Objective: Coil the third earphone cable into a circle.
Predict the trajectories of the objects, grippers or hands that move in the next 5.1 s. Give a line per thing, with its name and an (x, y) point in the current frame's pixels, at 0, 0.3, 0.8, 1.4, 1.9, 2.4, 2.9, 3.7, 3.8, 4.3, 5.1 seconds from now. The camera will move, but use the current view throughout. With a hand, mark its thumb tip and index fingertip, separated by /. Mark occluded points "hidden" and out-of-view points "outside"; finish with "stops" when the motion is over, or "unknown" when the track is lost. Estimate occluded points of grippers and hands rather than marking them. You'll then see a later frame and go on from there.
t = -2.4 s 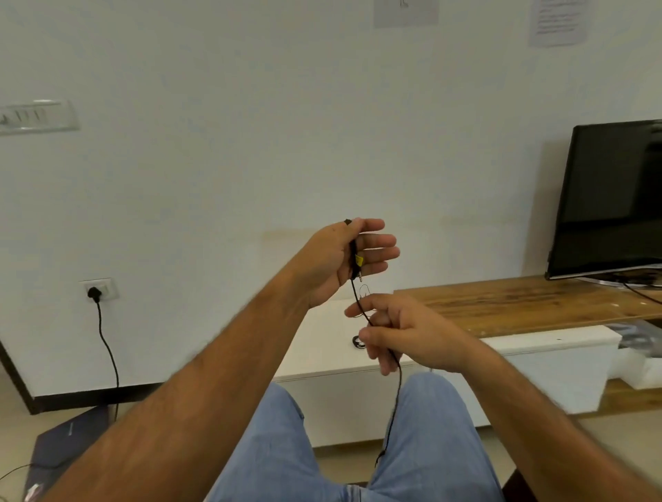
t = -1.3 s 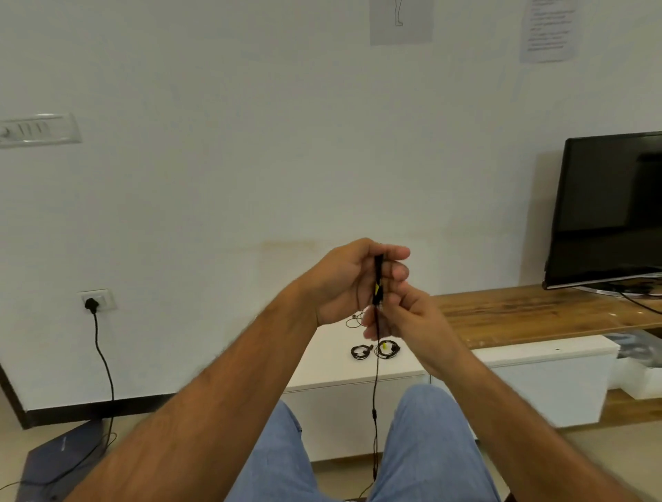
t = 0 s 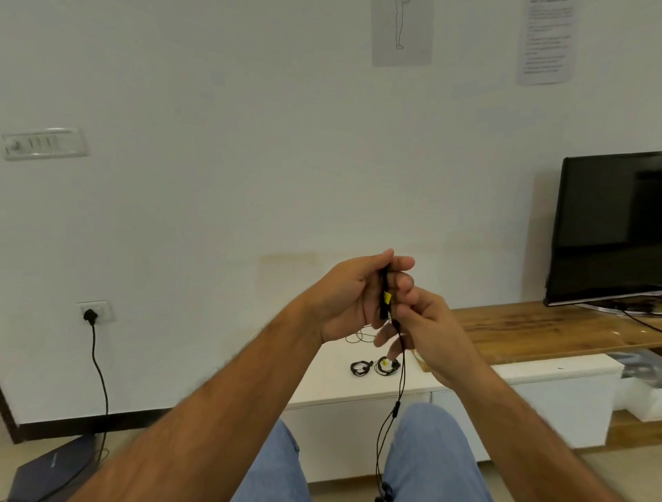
black earphones with yellow tag: (386, 297) (382, 287) (371, 308) (382, 324) (383, 300) (364, 282) (355, 340) (362, 325) (362, 325) (361, 320) (367, 304)
left hand: (392, 252)/(413, 269) (387, 247)/(414, 255) (383, 286)/(392, 312) (400, 286)/(399, 309) (387, 257)/(402, 272) (372, 244)/(392, 257) (379, 324)/(386, 350) (385, 276)/(351, 313) (384, 273)/(352, 313) (381, 267)/(358, 312) (361, 279)/(369, 280)
right hand: (389, 300)/(377, 309) (373, 314)/(368, 336) (379, 322)/(377, 330) (403, 293)/(394, 291) (380, 309)/(373, 325) (365, 322)/(355, 328) (383, 324)/(376, 334) (397, 292)/(383, 289) (392, 297)/(382, 289) (380, 305)/(373, 300) (379, 289)/(379, 287)

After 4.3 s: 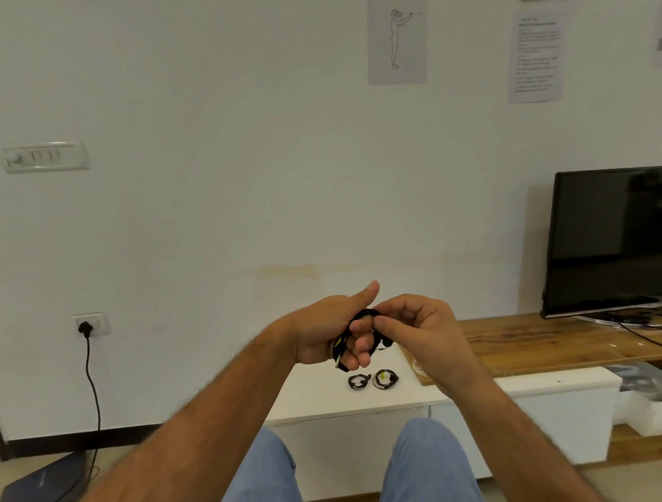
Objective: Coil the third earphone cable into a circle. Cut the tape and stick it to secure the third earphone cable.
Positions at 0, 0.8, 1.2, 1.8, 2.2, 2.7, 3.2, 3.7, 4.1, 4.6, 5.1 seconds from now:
black earphones with yellow tag: (358, 335) (363, 319) (350, 328) (323, 354) (313, 372) (310, 380) stops
left hand: (377, 282)/(354, 327) (358, 293)/(366, 295) (347, 313)/(350, 315) (315, 343)/(319, 344) (307, 363)/(309, 366) (305, 372)/(305, 374) (305, 377)/(306, 379) (305, 373)/(303, 372) (310, 364)/(310, 364) (348, 356)/(347, 359) (415, 369)/(411, 362)
right hand: (377, 320)/(370, 315) (376, 303)/(375, 301) (359, 317)/(359, 313) (335, 345)/(335, 344) (324, 364)/(325, 363) (320, 372)/(321, 372) (319, 372)/(321, 378) (322, 374)/(325, 375) (328, 373)/(328, 373) (411, 354)/(406, 353) (437, 370)/(432, 364)

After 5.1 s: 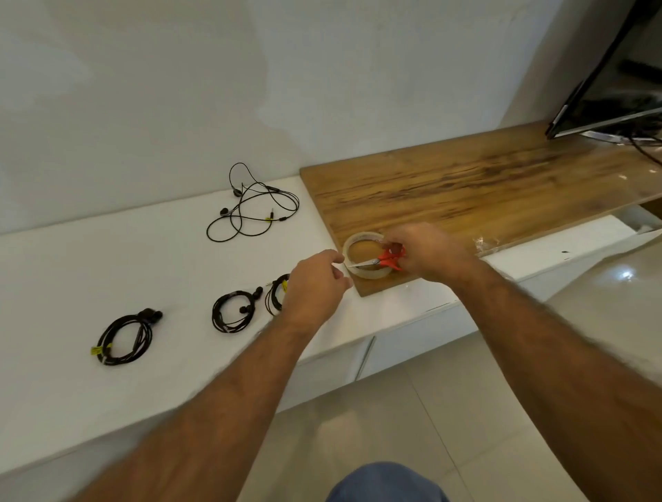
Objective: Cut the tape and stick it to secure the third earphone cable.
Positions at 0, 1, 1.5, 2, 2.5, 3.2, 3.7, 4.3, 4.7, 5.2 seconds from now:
orange-handled scissors: (383, 260) (391, 259) (395, 266) (387, 263) (365, 252) (370, 247) (384, 308) (364, 303) stops
left hand: (350, 275)/(343, 257) (349, 269)/(347, 262) (347, 268)/(350, 270) (350, 260)/(348, 265) (316, 270)/(322, 277) (317, 282)/(323, 285) (333, 287)/(335, 286) (332, 284)/(333, 287) stops
right hand: (389, 263)/(380, 252) (394, 275)/(391, 252) (395, 270)/(390, 258) (386, 272)/(384, 255) (358, 271)/(367, 254) (362, 264)/(373, 251) (376, 310)/(369, 320) (355, 303)/(351, 314) (357, 308)/(356, 316) (357, 309)/(356, 315)

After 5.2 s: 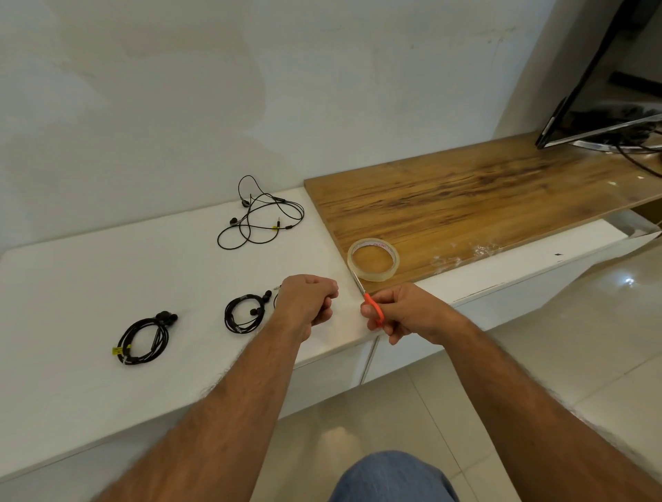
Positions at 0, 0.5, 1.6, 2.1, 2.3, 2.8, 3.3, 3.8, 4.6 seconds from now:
orange-handled scissors: (368, 300) (374, 298) (387, 277) (383, 268) (381, 268) stops
piece of clear tape: (342, 287) (341, 282) (319, 282) (312, 286) (310, 287) (310, 289) (315, 291) (300, 291) (148, 321)
left hand: (333, 286)/(336, 287) (332, 283)/(335, 283) (310, 281)/(317, 280) (303, 283)/(309, 282) (302, 285)/(307, 285) (303, 287)/(308, 286) (310, 293)/(315, 291) (292, 290)/(296, 288) (130, 327)/(136, 326)
right hand: (361, 309)/(360, 315) (367, 312)/(370, 309) (390, 289)/(394, 284) (390, 269)/(392, 270) (388, 271)/(387, 266) (394, 272)/(383, 263) (403, 268)/(385, 263) (377, 245)/(374, 243) (164, 314)/(164, 319)

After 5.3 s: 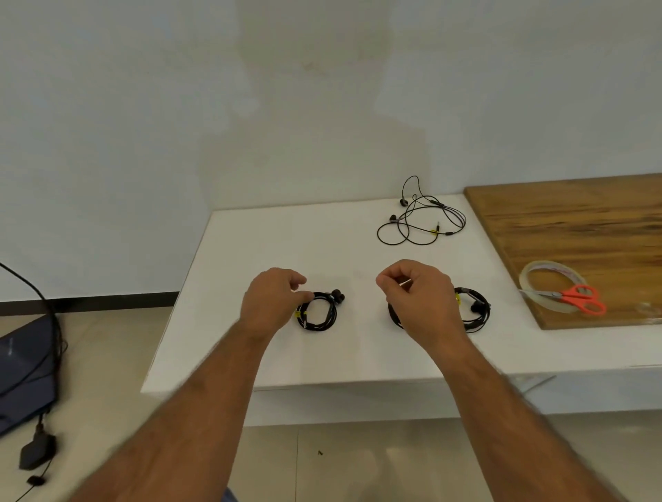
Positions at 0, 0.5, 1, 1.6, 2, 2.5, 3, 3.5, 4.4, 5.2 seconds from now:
black earphones with yellow tag: (319, 311) (320, 315) (378, 333) (383, 319) (382, 319) (361, 309) (362, 315) (370, 321) (378, 313) (373, 318)
piece of clear tape: (375, 283) (375, 282) (372, 269) (386, 254) (384, 254) (390, 280) (380, 306) (379, 298) (379, 285) (381, 291)
left hand: (310, 290)/(303, 277) (314, 294)/(310, 296) (377, 291)/(369, 303) (382, 289)/(393, 312) (381, 287)/(391, 310) (355, 281)/(362, 302) (356, 282)/(360, 306) (367, 283)/(368, 309) (375, 281)/(382, 295) (364, 288)/(380, 290)
right hand: (384, 275)/(380, 283) (382, 274)/(379, 282) (375, 267)/(375, 269) (391, 255)/(386, 258) (389, 255)/(384, 258) (394, 278)/(400, 278) (385, 316)/(388, 318) (383, 301)/(387, 303) (384, 286)/(390, 288) (388, 285)/(385, 287)

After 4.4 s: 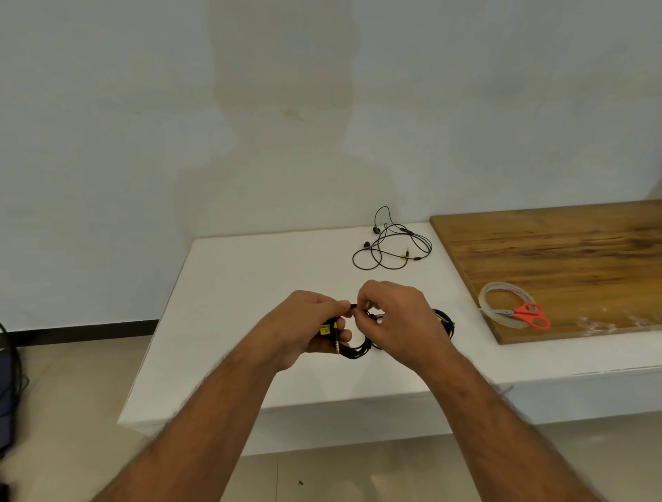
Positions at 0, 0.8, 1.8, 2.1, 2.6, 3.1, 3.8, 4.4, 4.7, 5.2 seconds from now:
black earphones with yellow tag: (351, 332) (346, 338) (362, 347) (370, 350) (373, 337) (358, 327) (360, 336) (352, 334) (349, 330) (345, 328)
piece of clear tape: (353, 307) (354, 313) (372, 328) (384, 328) (386, 312) (370, 303) (373, 312) (358, 310) (353, 307) (347, 304)
left hand: (349, 304)/(355, 316) (339, 311)/(353, 312) (371, 321)/(375, 324) (385, 326)/(389, 328) (377, 308)/(387, 305) (357, 298)/(374, 300) (367, 301)/(372, 306) (346, 302)/(356, 306) (340, 300)/(349, 305) (335, 298)/(349, 308)
right hand: (356, 308)/(362, 310) (361, 308)/(358, 309) (375, 328)/(370, 326) (384, 337)/(379, 337) (386, 317)/(403, 309) (372, 316)/(372, 305) (375, 325)/(366, 325) (367, 314)/(355, 313) (355, 316)/(362, 298) (346, 309)/(350, 312)

